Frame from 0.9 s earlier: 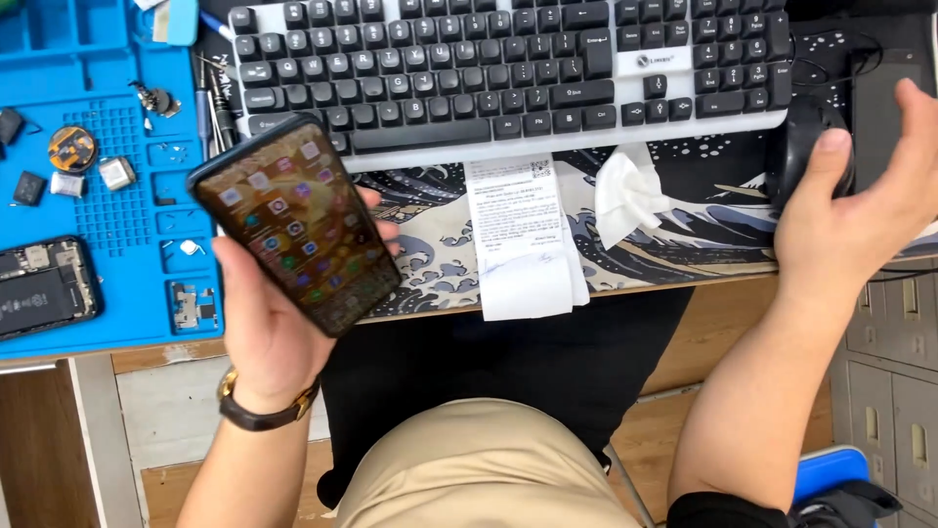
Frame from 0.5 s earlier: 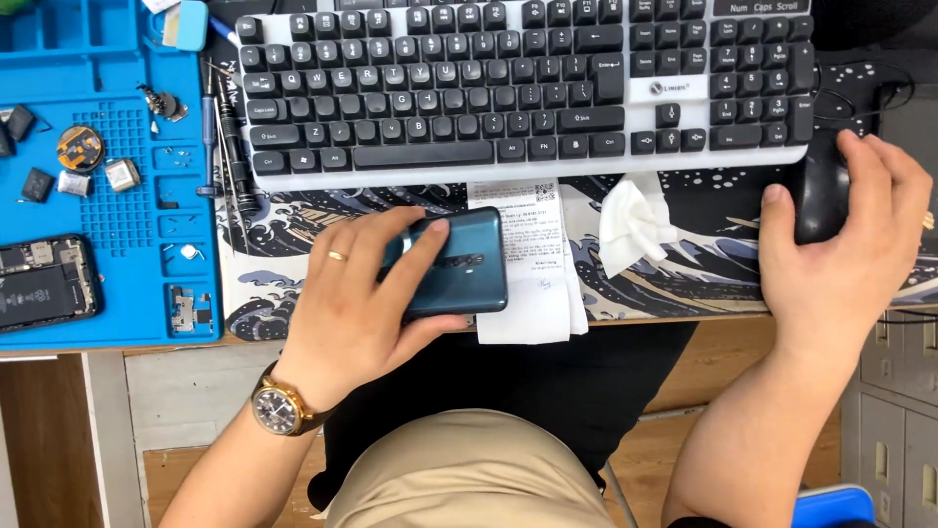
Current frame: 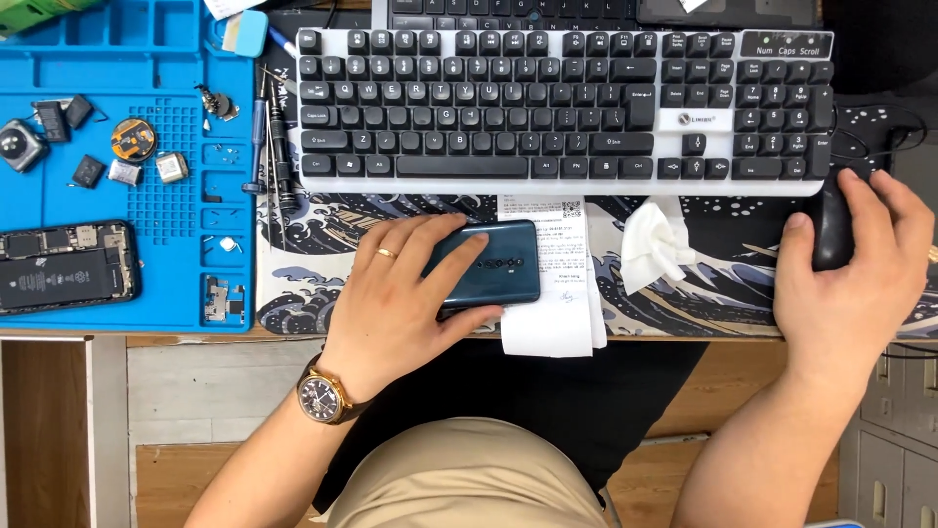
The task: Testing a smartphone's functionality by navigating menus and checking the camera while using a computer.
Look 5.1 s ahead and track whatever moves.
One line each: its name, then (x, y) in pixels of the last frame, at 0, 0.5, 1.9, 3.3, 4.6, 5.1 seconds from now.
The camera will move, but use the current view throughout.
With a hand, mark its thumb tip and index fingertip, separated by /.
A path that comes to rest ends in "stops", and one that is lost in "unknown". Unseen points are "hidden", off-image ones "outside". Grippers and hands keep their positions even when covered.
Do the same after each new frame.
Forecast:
left hand: (502, 308)/(478, 241) (500, 303)/(477, 240) (503, 302)/(479, 239) (499, 304)/(476, 241) outside/(640, 505) unknown

